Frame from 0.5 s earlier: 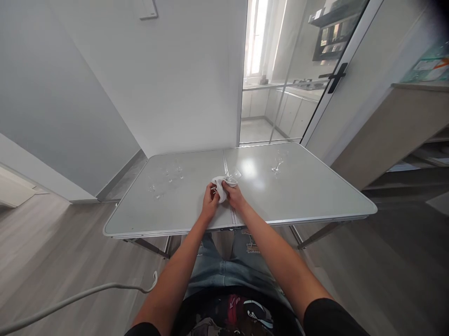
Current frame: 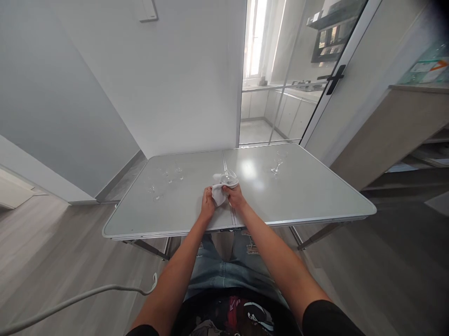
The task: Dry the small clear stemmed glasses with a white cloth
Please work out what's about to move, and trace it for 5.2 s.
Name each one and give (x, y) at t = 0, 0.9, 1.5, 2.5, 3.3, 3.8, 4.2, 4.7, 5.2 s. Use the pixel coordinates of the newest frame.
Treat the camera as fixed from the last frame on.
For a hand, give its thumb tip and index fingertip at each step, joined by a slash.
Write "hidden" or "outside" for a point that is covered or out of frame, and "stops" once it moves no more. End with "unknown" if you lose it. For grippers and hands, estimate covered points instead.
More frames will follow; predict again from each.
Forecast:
white cloth: (221, 189) (231, 180) (221, 188) (221, 190) (223, 193) (221, 203) (227, 190) (220, 188) (217, 191)
small clear stemmed glass: (227, 182) (224, 189) (227, 184) (227, 185) (223, 190) (210, 191) (204, 190) (202, 195) (200, 195)
left hand: (209, 189)/(215, 190) (213, 190)/(216, 190) (213, 190)/(219, 190) (214, 191)/(216, 191) (211, 189)/(214, 187) (216, 193)/(212, 185) (209, 190)/(203, 184) (215, 191)/(212, 189) (214, 191)/(211, 191)
right hand: (223, 186)/(223, 182) (232, 180)/(232, 177) (220, 186)/(221, 182) (218, 189)/(221, 183) (219, 187)/(219, 189) (215, 201)/(217, 201) (229, 184)/(227, 183) (224, 189)/(221, 185) (222, 188)/(216, 187)

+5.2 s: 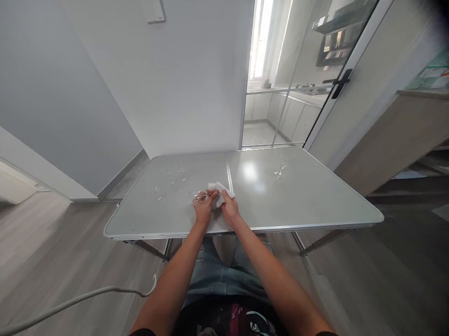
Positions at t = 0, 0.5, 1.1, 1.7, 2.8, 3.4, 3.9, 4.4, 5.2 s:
white cloth: (220, 193) (221, 194) (221, 191) (225, 201) (258, 191) (290, 186) (287, 186) (290, 191) (271, 218)
small clear stemmed glass: (203, 197) (203, 197) (205, 196) (205, 195) (265, 175) (290, 176) (288, 176) (275, 175) (275, 175)
left hand: (217, 193)/(214, 193) (218, 193)/(214, 194) (218, 195)/(214, 195) (217, 193)/(214, 194) (222, 194)/(220, 192) (218, 192)/(220, 196) (218, 192)/(220, 197) (215, 193)/(218, 198) (161, 194)/(159, 194)
right hand: (224, 190)/(218, 189) (225, 189)/(220, 188) (223, 204)/(216, 190) (229, 209)/(225, 199) (253, 180)/(255, 179) (287, 174)/(291, 173) (284, 173)/(287, 172) (291, 173)/(293, 176) (285, 209)/(282, 209)

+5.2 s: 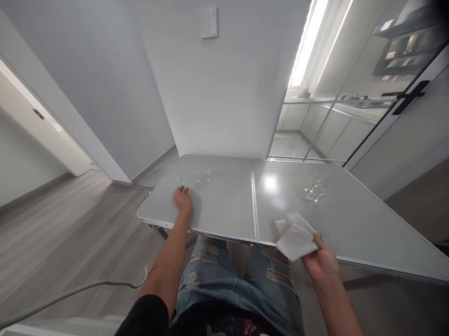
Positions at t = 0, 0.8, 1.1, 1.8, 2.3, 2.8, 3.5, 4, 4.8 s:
white cloth: (296, 237) (258, 195) (253, 192) (251, 194) (267, 182) (263, 200) (262, 202) (263, 205) (259, 208)
small clear stemmed glass: (182, 186) (242, 190) (249, 191) (245, 192) (248, 194) (251, 197) (252, 200) stops
left hand: (186, 189)/(185, 188) (239, 197)/(239, 203) (243, 200)/(241, 209) (242, 199)/(242, 207) (242, 200)/(243, 208) (244, 205)/(245, 212) (247, 205)/(247, 206) (247, 204)/(246, 210) (243, 204)/(243, 211)
right hand: (314, 231)/(310, 230) (273, 189)/(265, 186) (265, 187)/(255, 185) (255, 191)/(252, 192) (264, 180)/(262, 179) (256, 193)/(252, 188) (259, 198)/(256, 181) (263, 205)/(257, 187) (259, 206)/(250, 191)

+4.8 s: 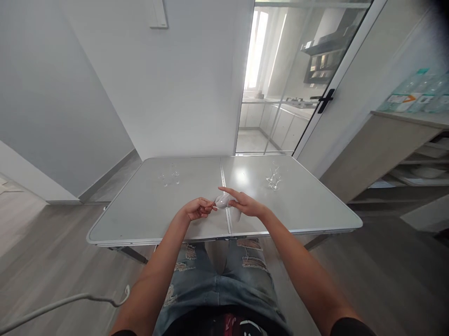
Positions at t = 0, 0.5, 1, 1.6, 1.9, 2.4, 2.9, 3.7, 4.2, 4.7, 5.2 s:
left hand: (214, 204)/(215, 210) (218, 205)/(220, 201) (217, 204)/(218, 212) (217, 202)/(219, 202) (216, 204)/(217, 202) (215, 204)/(213, 210) (215, 203)/(216, 203) stops
right hand: (229, 203)/(219, 189) (233, 188)/(229, 181) (233, 200)/(225, 184) (233, 186)/(228, 178) (229, 189)/(226, 181) (229, 196)/(222, 186) (229, 192)/(224, 184) (229, 193)/(224, 186) (234, 189)/(228, 183) (229, 193)/(224, 188) (232, 191)/(226, 185)

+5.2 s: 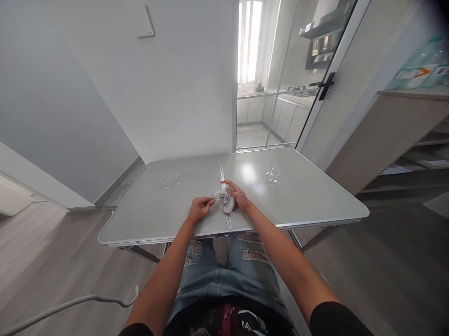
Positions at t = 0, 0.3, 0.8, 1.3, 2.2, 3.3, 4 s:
white cloth: (227, 201) (228, 201) (222, 190) (217, 190) (221, 188) (223, 187) (216, 193)
small clear stemmed glass: (220, 197) (220, 197) (218, 192) (216, 189) (219, 190) (219, 192) (217, 193)
right hand: (229, 188)/(223, 182) (228, 188)/(223, 184) (229, 195)/(226, 178) (217, 194)/(218, 180) (223, 190)/(223, 181) (225, 182)/(220, 183) (210, 200)/(209, 194)

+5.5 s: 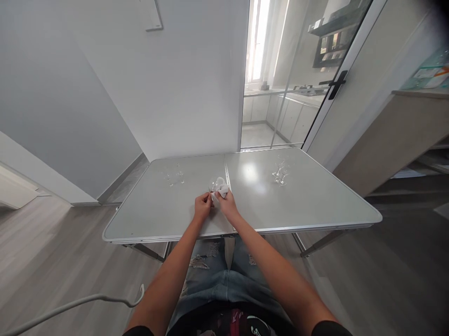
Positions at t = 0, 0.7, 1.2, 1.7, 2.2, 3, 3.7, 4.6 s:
white cloth: (220, 192) (231, 190) (227, 189) (229, 189) (229, 189) (230, 189) (230, 188) (224, 188)
small clear stemmed glass: (216, 187) (228, 182) stops
left hand: (213, 195)/(214, 202) (220, 197)/(219, 195) (221, 199)/(217, 196) (221, 199)/(220, 190) (216, 196)/(219, 190) (217, 197)/(219, 191) (216, 197)/(219, 192) (219, 198)/(216, 186)
right hand: (214, 192)/(216, 190) (228, 186)/(228, 184) (221, 189)/(221, 187) (224, 187)/(224, 185) (224, 188)/(223, 187) (224, 189)/(225, 188) (225, 189)/(225, 187) (225, 188)/(224, 184)

